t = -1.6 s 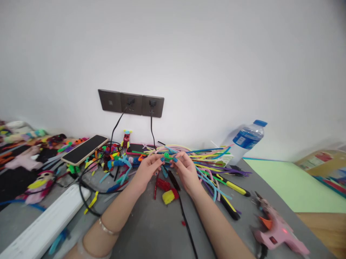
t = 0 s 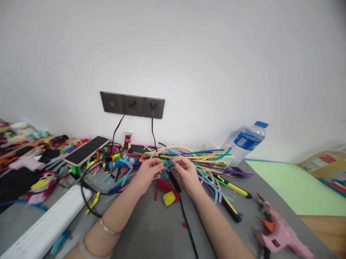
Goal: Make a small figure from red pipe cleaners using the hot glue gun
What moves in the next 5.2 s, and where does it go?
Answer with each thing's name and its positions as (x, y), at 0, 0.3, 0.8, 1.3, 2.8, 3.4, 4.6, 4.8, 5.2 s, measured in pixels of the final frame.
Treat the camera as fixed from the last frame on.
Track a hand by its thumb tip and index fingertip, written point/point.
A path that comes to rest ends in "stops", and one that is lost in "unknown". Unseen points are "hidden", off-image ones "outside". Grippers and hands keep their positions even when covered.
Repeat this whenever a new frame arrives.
left hand: (170, 164)/(165, 166) (173, 169)/(167, 175) (174, 173)/(168, 177) (168, 162)/(165, 163) (170, 164)/(166, 168) (168, 169)/(165, 173) (169, 163)/(163, 168) (171, 164)/(164, 169) (168, 165)/(165, 165)

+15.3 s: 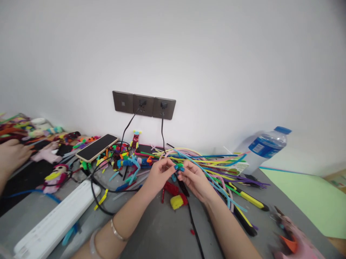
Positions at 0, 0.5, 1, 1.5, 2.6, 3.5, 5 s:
left hand: (181, 166)/(176, 171) (176, 165)/(174, 170) (177, 168)/(176, 172) (176, 165)/(172, 169) (178, 166)/(175, 167) (177, 167)/(176, 169) (176, 171)/(174, 173)

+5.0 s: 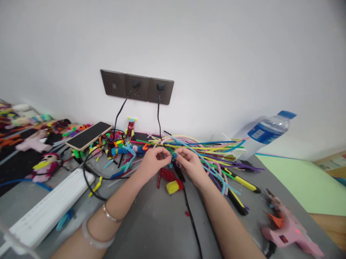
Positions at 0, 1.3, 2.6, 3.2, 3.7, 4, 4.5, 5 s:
left hand: (172, 158)/(170, 160) (171, 157)/(170, 157) (172, 152)/(173, 153) (167, 151)/(171, 151) (167, 152)/(170, 153) (169, 155)/(174, 152) (170, 158)/(174, 152) (169, 155)/(175, 150)

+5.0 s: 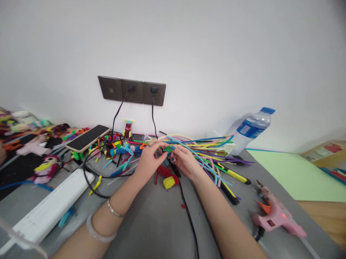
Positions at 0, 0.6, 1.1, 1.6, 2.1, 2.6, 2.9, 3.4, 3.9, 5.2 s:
small green pipe cleaner piece: (168, 149) (169, 148) (174, 146) (178, 143) (176, 144) (172, 146) (170, 148) (173, 146) (171, 147) (158, 174)
red pipe cleaner figure: (164, 172) (164, 172) (164, 172) (166, 170) (163, 162) (163, 150) (161, 147) (164, 147) (165, 151) (162, 147)
left hand: (164, 153)/(169, 148) (165, 151)/(170, 147) (168, 156)/(170, 144) (173, 179)/(173, 172) (163, 167)/(168, 162) (164, 156)/(166, 148) (163, 146)/(163, 142) (167, 152)/(163, 146) (171, 155)/(166, 151) (166, 151)/(163, 145)
right hand: (171, 147)/(172, 152) (173, 146)/(174, 153) (174, 146)/(178, 151) (177, 144)/(180, 145) (175, 145)/(178, 144) (173, 146)/(173, 144) (172, 146)/(172, 144) (174, 145)/(176, 142) (172, 147)/(174, 145) (178, 157)/(169, 159)

